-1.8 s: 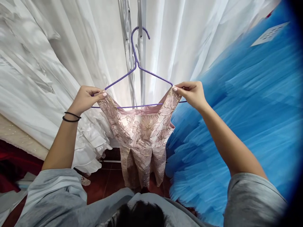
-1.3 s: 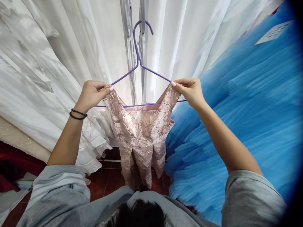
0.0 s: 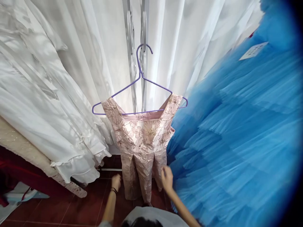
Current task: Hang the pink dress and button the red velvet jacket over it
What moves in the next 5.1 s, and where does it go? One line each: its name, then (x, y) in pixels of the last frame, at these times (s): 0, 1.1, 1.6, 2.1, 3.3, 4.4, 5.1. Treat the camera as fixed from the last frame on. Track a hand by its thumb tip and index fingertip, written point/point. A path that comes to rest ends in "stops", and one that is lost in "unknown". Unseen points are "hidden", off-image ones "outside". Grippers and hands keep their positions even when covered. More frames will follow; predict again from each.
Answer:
pink brocade dress: (143, 145) (140, 153) stops
red velvet jacket: hidden (162, 154) (160, 151) (132, 158) (65, 159) (121, 116) (121, 128)

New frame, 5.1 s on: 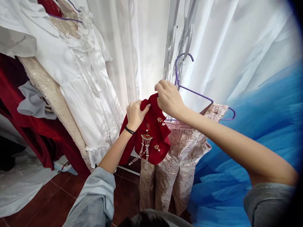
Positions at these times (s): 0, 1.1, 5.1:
red velvet jacket: (148, 131) (153, 129) (148, 123)
left hand: (149, 104)/(143, 109) (134, 113)/(132, 117) (188, 104)/(190, 107)
right hand: (163, 94)/(157, 94) (166, 101)/(173, 111) unknown

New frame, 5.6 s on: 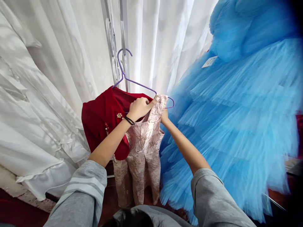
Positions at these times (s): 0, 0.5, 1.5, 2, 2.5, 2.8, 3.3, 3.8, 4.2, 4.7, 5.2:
pink brocade dress: (141, 148) (142, 147) (140, 151) (140, 153) (134, 163) (135, 172) stops
red velvet jacket: (108, 119) (115, 116) (119, 116) (119, 118) (122, 117) (126, 119) (129, 120) stops
left hand: (157, 100)/(148, 107) (156, 104)/(153, 106) (155, 104)/(151, 106) (152, 103)/(152, 103) (144, 106)/(148, 105) (124, 110)/(131, 105) (126, 113)/(128, 111) (128, 112)/(128, 107) (130, 113)/(128, 108) (129, 113)/(129, 109) (128, 111)/(130, 110)

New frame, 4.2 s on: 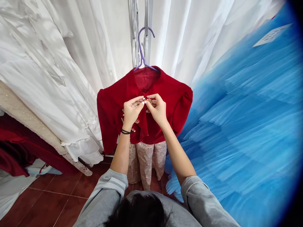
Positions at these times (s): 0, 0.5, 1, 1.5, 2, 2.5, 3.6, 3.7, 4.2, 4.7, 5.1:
left hand: (146, 102)/(145, 97) (145, 101)/(146, 98) (145, 100)/(147, 99) (146, 102)/(146, 98) (148, 103)/(146, 99) (148, 101)/(146, 97) (149, 102)/(148, 99) (149, 102)/(148, 99) (148, 102)/(141, 104) (148, 102)/(141, 102) (149, 103)/(143, 102)
right hand: (145, 100)/(147, 99) (147, 102)/(146, 99) (148, 101)/(146, 101) (147, 102)/(146, 102) (147, 101)/(147, 103) (146, 98)/(147, 102) (149, 100)/(150, 102) stops

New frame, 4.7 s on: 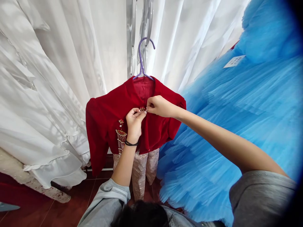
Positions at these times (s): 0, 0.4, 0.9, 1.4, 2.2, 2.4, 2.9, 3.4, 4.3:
red velvet jacket: (139, 117) (140, 117) (140, 114) (140, 114) (142, 114) (142, 115) (142, 114) (142, 116) (145, 117)
left hand: (147, 112)/(138, 112) (148, 114)/(141, 112) (150, 112)/(139, 112) (149, 111)/(137, 111) (149, 113)/(142, 113) (149, 115)/(146, 113) (148, 113)/(145, 110) (142, 111)/(144, 106) (142, 100)/(139, 102)
right hand: (149, 109)/(149, 111) (149, 111)/(148, 113) (150, 109)/(151, 115) (150, 108)/(149, 111) (152, 109)/(152, 111) (153, 110)/(153, 114) (150, 111)/(152, 114) (149, 108)/(150, 111) (143, 102)/(144, 107)

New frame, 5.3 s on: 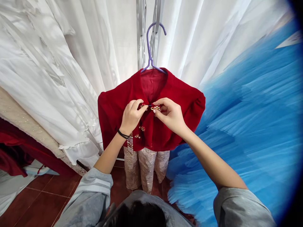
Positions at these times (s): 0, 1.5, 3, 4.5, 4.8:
left hand: (144, 109)/(149, 107) (149, 107)/(153, 104) (151, 110)/(152, 110) (149, 107)/(151, 108) (149, 107)/(152, 107)

